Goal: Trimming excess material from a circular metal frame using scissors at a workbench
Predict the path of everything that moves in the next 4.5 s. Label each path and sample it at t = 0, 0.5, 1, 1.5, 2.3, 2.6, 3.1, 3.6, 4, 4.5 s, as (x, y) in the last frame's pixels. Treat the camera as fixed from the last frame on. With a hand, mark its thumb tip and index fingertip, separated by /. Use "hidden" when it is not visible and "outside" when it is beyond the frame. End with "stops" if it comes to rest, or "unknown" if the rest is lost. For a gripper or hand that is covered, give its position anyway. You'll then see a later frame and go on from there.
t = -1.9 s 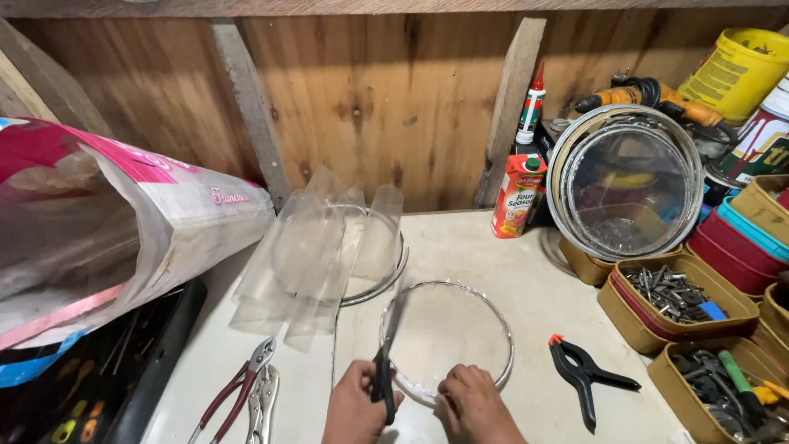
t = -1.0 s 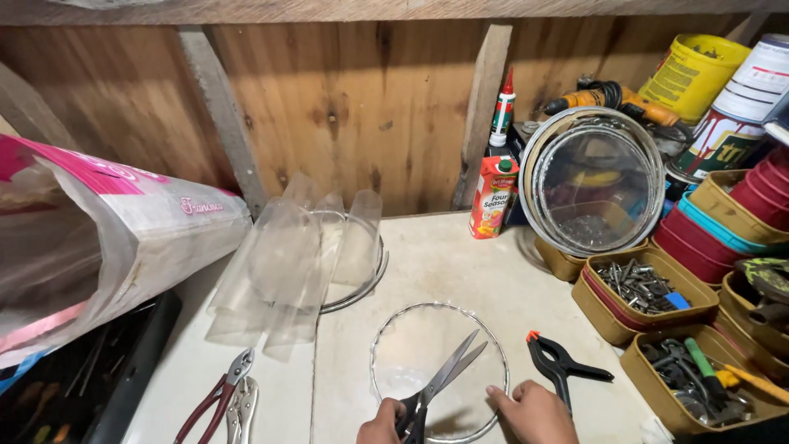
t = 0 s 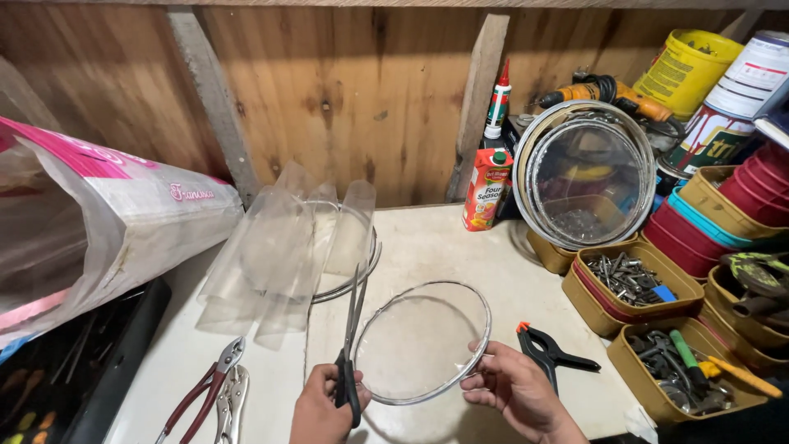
black-handled scissors: (346, 352) (384, 370) (345, 382) (368, 368) (335, 387) (332, 407) (338, 406) (337, 412) (334, 415) (309, 436)
metal ring frame with clear film: (419, 343) (401, 349) (390, 354) (400, 353) (412, 359) (410, 360) (408, 364) (398, 360) (397, 362) (388, 374)
left hand: (365, 395)/(349, 380) (378, 416)/(363, 386) (344, 419)/(333, 401) (371, 407)/(351, 384) outside/(311, 407) outside outside/(285, 441) outside outside outside
right hand: (483, 360)/(471, 350) (440, 398)/(440, 388) (458, 381)/(464, 361) (414, 397)/(415, 359) (435, 393)/(432, 369) (436, 397)/(432, 372) (431, 402)/(425, 377) (414, 398)/(408, 372) (407, 406)/(404, 377) (430, 406)/(438, 387)

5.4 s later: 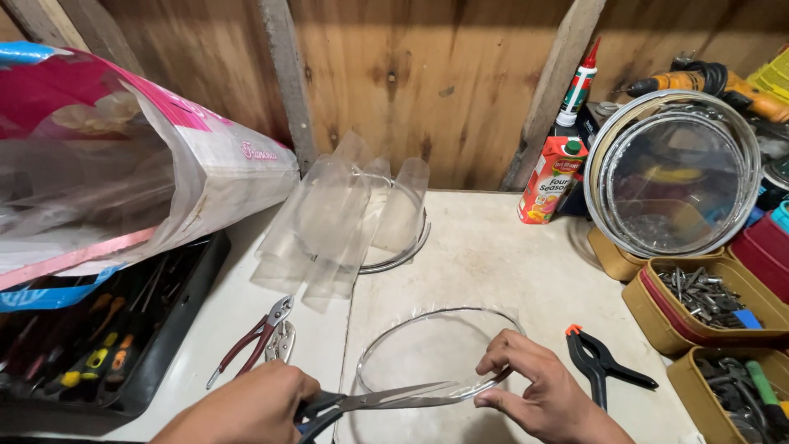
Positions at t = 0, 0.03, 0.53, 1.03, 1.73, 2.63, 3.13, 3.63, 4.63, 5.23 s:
black-handled scissors: (359, 401) (357, 400) (350, 400) (362, 414) (370, 410) (372, 423) (375, 423) (361, 413) (384, 426) (388, 418)
metal ring frame with clear film: (439, 356) (439, 357) (440, 360) (442, 361) (443, 365) (451, 370) (451, 370) (450, 368) (453, 372) (457, 366)
left hand: (286, 431)/(292, 427) (283, 429)/(293, 425) (288, 439)/(289, 428) (285, 435)/(285, 427) (317, 440)/(326, 430) outside (302, 441)/outside outside/(285, 443) outside outside
right hand: (474, 396)/(480, 375) (475, 395)/(481, 374) (481, 398)/(485, 374) (480, 399)/(485, 374) (484, 402)/(488, 374) (497, 404)/(498, 371) (491, 402)/(493, 369) (497, 399)/(496, 367) stops

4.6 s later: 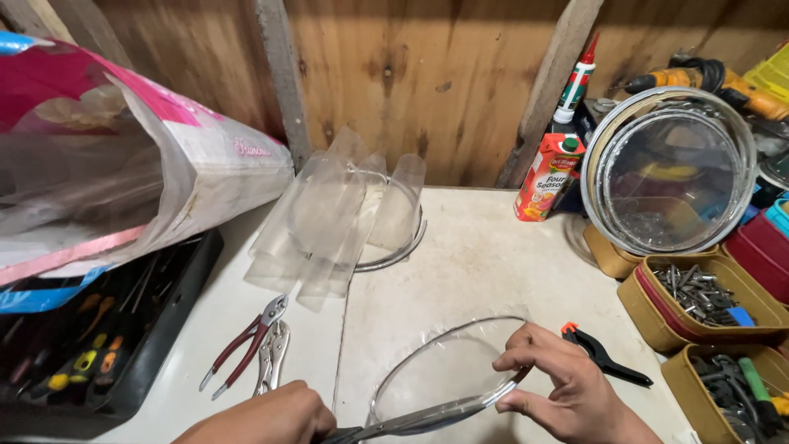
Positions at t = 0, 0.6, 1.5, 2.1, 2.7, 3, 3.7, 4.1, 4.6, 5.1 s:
black-handled scissors: (381, 428) (385, 420) (388, 422) (363, 419) (371, 425) (376, 426) (380, 425) (365, 421) (358, 424) (372, 429)
left hand: outside outside outside/(305, 435) outside outside outside outside outside outside/(276, 442) outside
right hand: (495, 400)/(498, 369) (492, 398)/(494, 363) (473, 413)/(481, 338) (484, 402)/(492, 382) (503, 406)/(507, 385) (502, 405)/(507, 384) (500, 407)/(505, 386) (506, 407)/(509, 386) (512, 407)/(516, 384) (512, 405)/(513, 381)

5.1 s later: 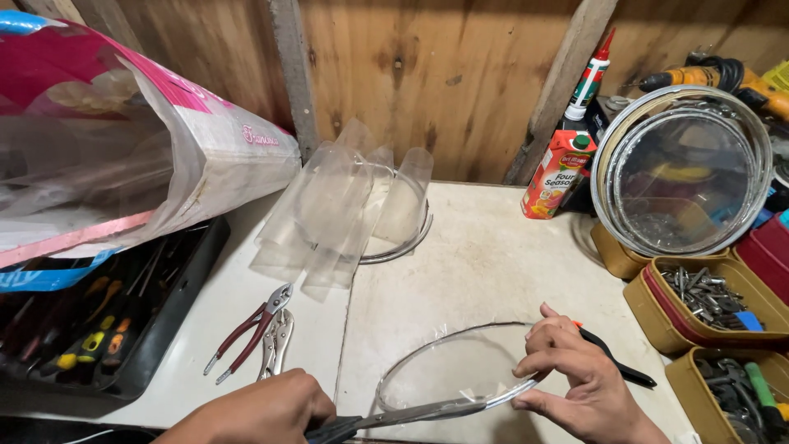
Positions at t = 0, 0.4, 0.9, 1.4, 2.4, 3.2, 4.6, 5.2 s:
black-handled scissors: (375, 419) (385, 424) (388, 421) (388, 420) (369, 415) (391, 404) (385, 396) (371, 390)
metal ring frame with clear film: (461, 369) (460, 369) (461, 364) (451, 357) (446, 353) (453, 342) stops
left hand: outside/(295, 440) (305, 443)/(297, 443) (305, 437)/(298, 429) (312, 439)/(303, 435) outside/(288, 436) (347, 443)/(311, 427) (322, 430)/(314, 425) (307, 422)/(308, 421)
right hand: (515, 400)/(517, 377) (511, 403)/(515, 381) (500, 406)/(506, 382) (480, 406)/(489, 384) (491, 397)/(495, 354) (470, 390)/(480, 345) stops

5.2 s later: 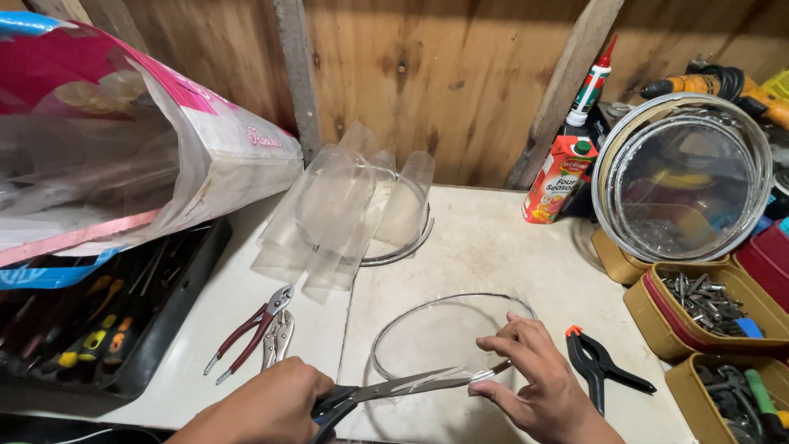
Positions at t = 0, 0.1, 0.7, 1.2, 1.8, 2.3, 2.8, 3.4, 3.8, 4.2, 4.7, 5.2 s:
black-handled scissors: (370, 392) (372, 393) (389, 394) (387, 393) (393, 392) (387, 393) (382, 394) (375, 395) (383, 392) (388, 391) (389, 390) (378, 392)
left hand: (305, 424)/(307, 423) (312, 425)/(308, 424) (327, 422)/(323, 424) (323, 423)/(325, 422) (325, 417)/(327, 413) (322, 414)/(324, 414) (320, 411)/(313, 409) (316, 416)/(311, 417) (316, 411)/(312, 410) (322, 411)/(321, 410) (324, 410)/(321, 407) (324, 422)/(307, 409)
right hand: (469, 389)/(479, 343) (468, 390)/(478, 344) (452, 392)/(463, 348) (460, 387)/(465, 380) (456, 374)/(465, 387) (451, 375)/(464, 388) (447, 375)/(456, 387) (454, 383)/(469, 387) (449, 380)/(464, 390) (446, 381)/(456, 389) (444, 384)/(449, 389) (491, 406)/(479, 358)

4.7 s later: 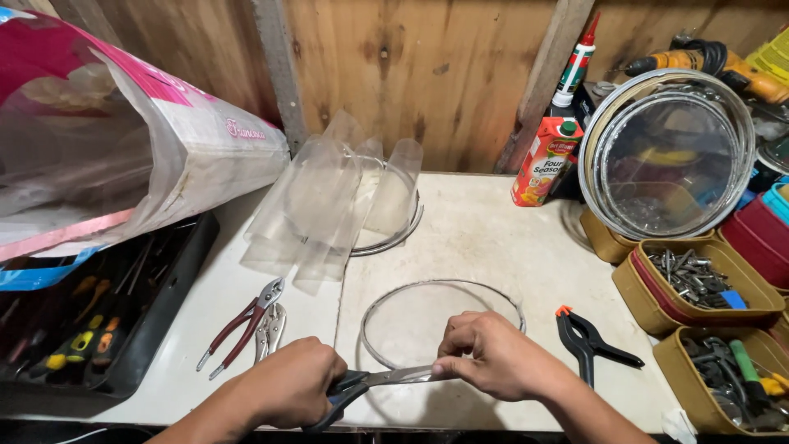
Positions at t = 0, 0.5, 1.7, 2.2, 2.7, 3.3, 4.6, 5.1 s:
left hand: (316, 400)/(312, 397) (315, 412)/(298, 400) (324, 413)/(303, 407) (342, 432)/(320, 409) (317, 416)/(308, 406) (327, 425)/(313, 414) (321, 410)/(319, 404) (335, 416)/(328, 398)
right hand: (433, 369)/(439, 373) (480, 388)/(468, 341) (465, 378)/(470, 352) (436, 387)/(432, 363) (436, 360)/(436, 367) (431, 361)/(439, 370) (426, 379)/(440, 361) (437, 366)/(445, 366)

